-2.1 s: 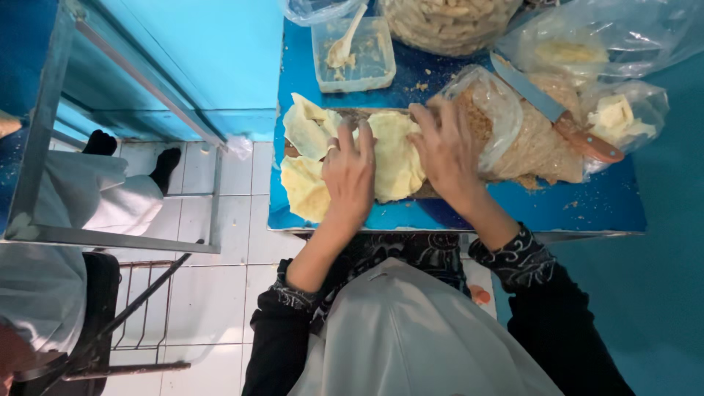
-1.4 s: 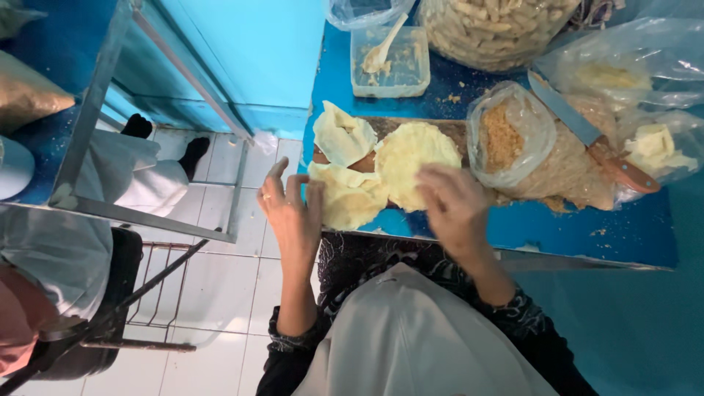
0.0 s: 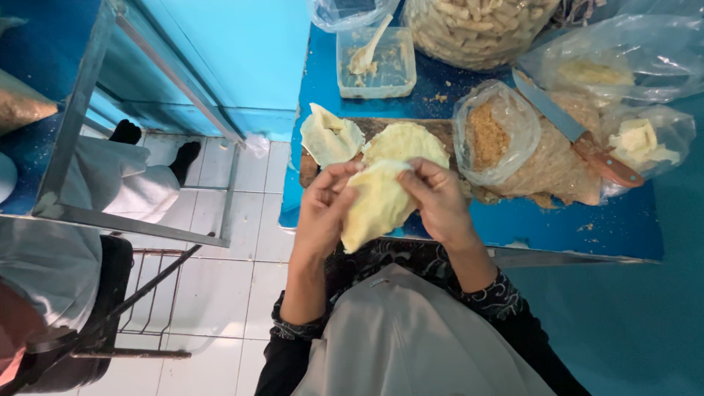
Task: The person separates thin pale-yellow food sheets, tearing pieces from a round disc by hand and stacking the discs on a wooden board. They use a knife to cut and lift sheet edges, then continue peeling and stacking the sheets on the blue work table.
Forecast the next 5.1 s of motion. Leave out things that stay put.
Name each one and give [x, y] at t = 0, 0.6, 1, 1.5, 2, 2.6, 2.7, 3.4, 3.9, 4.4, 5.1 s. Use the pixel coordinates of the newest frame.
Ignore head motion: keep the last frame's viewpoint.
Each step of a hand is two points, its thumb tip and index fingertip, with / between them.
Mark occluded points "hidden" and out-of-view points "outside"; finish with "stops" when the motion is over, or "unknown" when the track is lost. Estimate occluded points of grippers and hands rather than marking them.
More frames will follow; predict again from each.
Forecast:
thin pale-yellow pastry sheet: [376, 201] [371, 190] [370, 189] [374, 197] [386, 205] [378, 201] [380, 201] [391, 207] [384, 206] [377, 208] [374, 210]
left hand: [355, 187]/[359, 172] [365, 199]/[364, 183] [379, 208]/[372, 189] [386, 210]/[375, 192] [367, 206]/[358, 193] [381, 207]/[376, 202] [381, 207]/[379, 203] [371, 210]/[367, 207] [378, 211]/[364, 201] [378, 221]/[365, 208] [353, 203]/[353, 198]
right hand: [404, 172]/[398, 168] [375, 223]/[395, 199] [402, 203]/[402, 193] [401, 205]/[412, 186] [413, 199]/[424, 187] [394, 209]/[417, 182] [396, 207]/[416, 178] [415, 192]/[430, 167] [411, 210]/[421, 175] [394, 210]/[393, 197] [415, 193]/[409, 185]

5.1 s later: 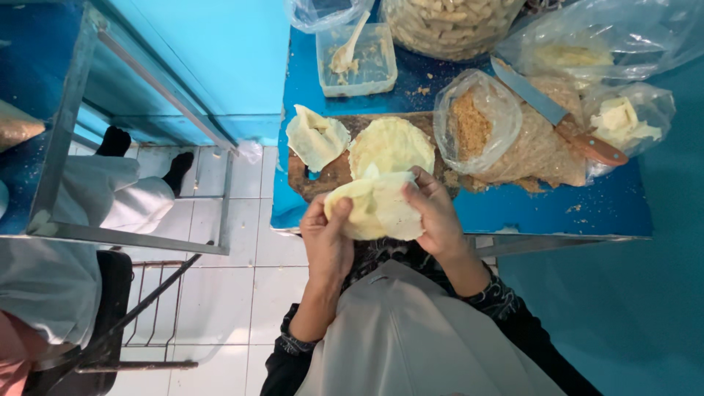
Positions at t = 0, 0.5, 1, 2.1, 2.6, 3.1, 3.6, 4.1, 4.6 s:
thin pale-yellow pastry sheet: [368, 207] [255, 211] [272, 214] [336, 184] [332, 176] [333, 176] [334, 178] [334, 177] [375, 181]
thin pale-yellow pastry sheet: hidden [489, 153] [387, 164] [390, 163] [389, 160] [388, 165] [393, 162] [392, 163] [389, 149]
left hand: [346, 201]/[346, 196] [229, 208]/[231, 194] [248, 209]/[254, 201] [364, 201]/[378, 185] [355, 193]/[356, 185] [350, 191]/[348, 187] [348, 196]/[350, 182] [339, 193]/[351, 166] [340, 163]/[337, 138]
right hand: [407, 187]/[401, 180] [530, 134]/[502, 125] [406, 180]/[396, 172] [429, 186]/[421, 175] [416, 167]/[405, 164] [390, 157]/[382, 145] [376, 119]/[376, 111] [388, 127]/[378, 115] [396, 172]/[394, 146]

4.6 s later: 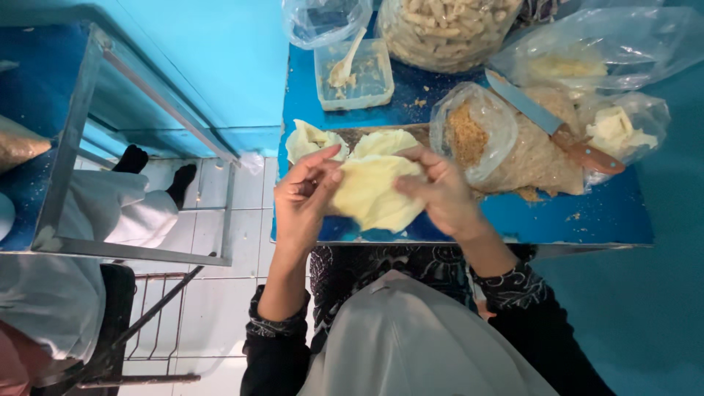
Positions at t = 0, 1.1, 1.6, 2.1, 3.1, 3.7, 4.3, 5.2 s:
thin pale-yellow pastry sheet: [374, 191] [360, 218] [356, 207] [379, 211] [390, 230] [384, 230] [331, 208] [329, 198]
thin pale-yellow pastry sheet: hidden hidden hidden hidden hidden hidden [450, 197] [389, 161]
left hand: [340, 175]/[336, 150] [315, 171]/[307, 158] [365, 232]/[338, 182] [368, 222]/[369, 203] [375, 212]/[378, 213] [341, 216]/[349, 220] [298, 200]/[297, 194] [357, 200]/[375, 173]
right hand: [395, 182]/[392, 156] [385, 196]/[389, 186] [377, 199]/[376, 191] [389, 218]/[395, 197] [414, 207]/[410, 198] [419, 216]/[421, 215] [491, 171]/[470, 164] [402, 192]/[392, 183]

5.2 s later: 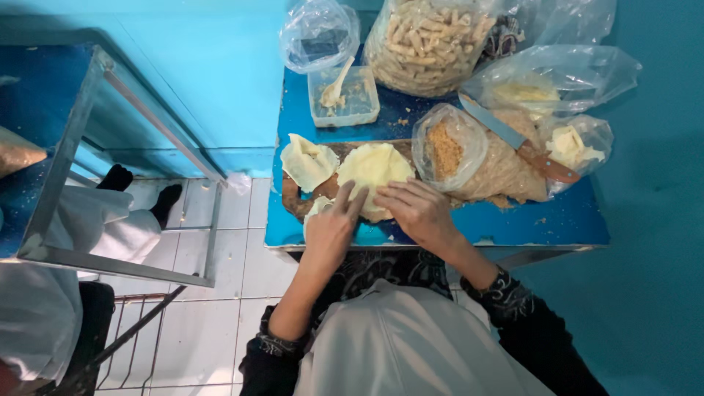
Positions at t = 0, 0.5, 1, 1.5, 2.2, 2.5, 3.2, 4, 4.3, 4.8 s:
knife with wooden handle: [520, 143] [520, 143] [520, 143] [520, 143] [520, 143] [520, 143] [521, 146] [409, 213] [406, 212] [403, 218]
thin pale-yellow pastry sheet: [318, 210] [315, 204] [365, 207] [381, 184] [385, 183] [374, 183] [374, 183] hidden hidden hidden
thin pale-yellow pastry sheet: [375, 174] [367, 176] [387, 158] hidden hidden hidden hidden hidden hidden hidden
left hand: [345, 215]/[361, 189] [339, 211]/[351, 188] [357, 175]/[373, 164] [360, 175]/[362, 154] [388, 194]/[375, 161] [385, 203]/[356, 160] [377, 217]/[386, 182] [385, 234]/[377, 216] [385, 236]/[376, 219] [360, 228]/[354, 209]
right hand: [387, 206]/[378, 197] [370, 197]/[370, 157] [372, 202]/[359, 187] [388, 163]/[392, 154] [402, 166]/[399, 147] [385, 204]/[387, 162] [526, 167]/[528, 144] [420, 245]/[423, 213] [416, 246]/[419, 212] [409, 257]/[411, 220]

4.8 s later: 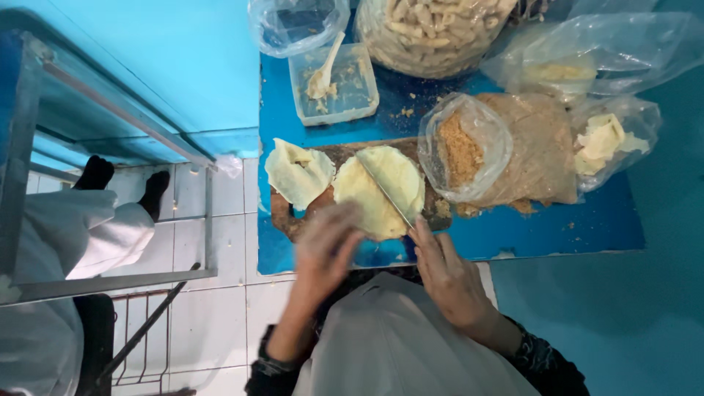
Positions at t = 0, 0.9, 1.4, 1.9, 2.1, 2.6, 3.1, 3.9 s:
knife with wooden handle: [411, 228] [406, 229] [407, 226] [404, 221] [401, 223] [394, 223] [393, 212] [401, 213]
left hand: [363, 229]/[356, 210] [349, 215]/[388, 179] [341, 195]/[412, 126] [337, 203]/[389, 156] [350, 222]/[399, 184] [345, 226]/[397, 187] [345, 216]/[395, 180] [355, 214]/[398, 172]
right hand: [417, 253]/[418, 216] [407, 254]/[408, 218] [411, 257]/[406, 221] [410, 257]/[405, 222] [410, 260]/[401, 224] [407, 260]/[397, 225] [411, 250]/[398, 213] [421, 250]/[408, 216]

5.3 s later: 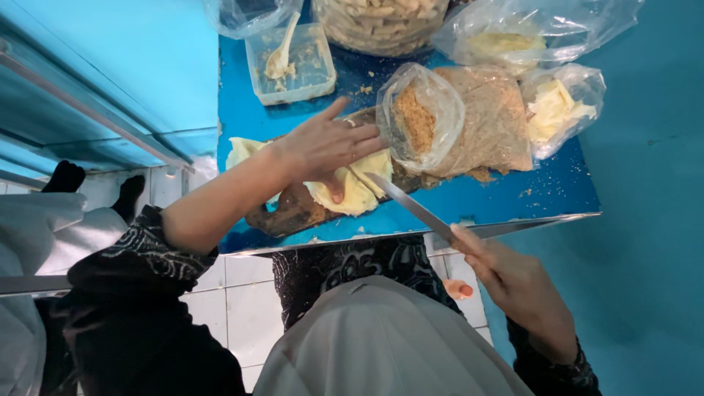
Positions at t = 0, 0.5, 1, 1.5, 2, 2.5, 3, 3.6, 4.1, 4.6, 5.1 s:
knife with wooden handle: [451, 236] [390, 195] [373, 196] [370, 197] [383, 194] [384, 185] [384, 197] [387, 205] [386, 211] [379, 204] [377, 190]
left hand: [331, 202]/[384, 142] [330, 205]/[357, 98] [333, 207]/[383, 139] [332, 215]/[374, 159] [334, 200]/[375, 151] [330, 195]/[354, 135] [337, 219]/[339, 180] [339, 235]/[339, 186] [340, 233]/[342, 192] [340, 235]/[344, 193] [343, 213]/[345, 180]
right hand: [469, 261]/[460, 223] [406, 222]/[396, 188] [389, 230]/[379, 193] [394, 229]/[374, 192] [412, 230]/[390, 192] [395, 206]/[385, 172] [396, 217]/[386, 180] [405, 228]/[391, 194] [407, 237]/[392, 202] [400, 235]/[383, 201] [407, 218]/[380, 183]

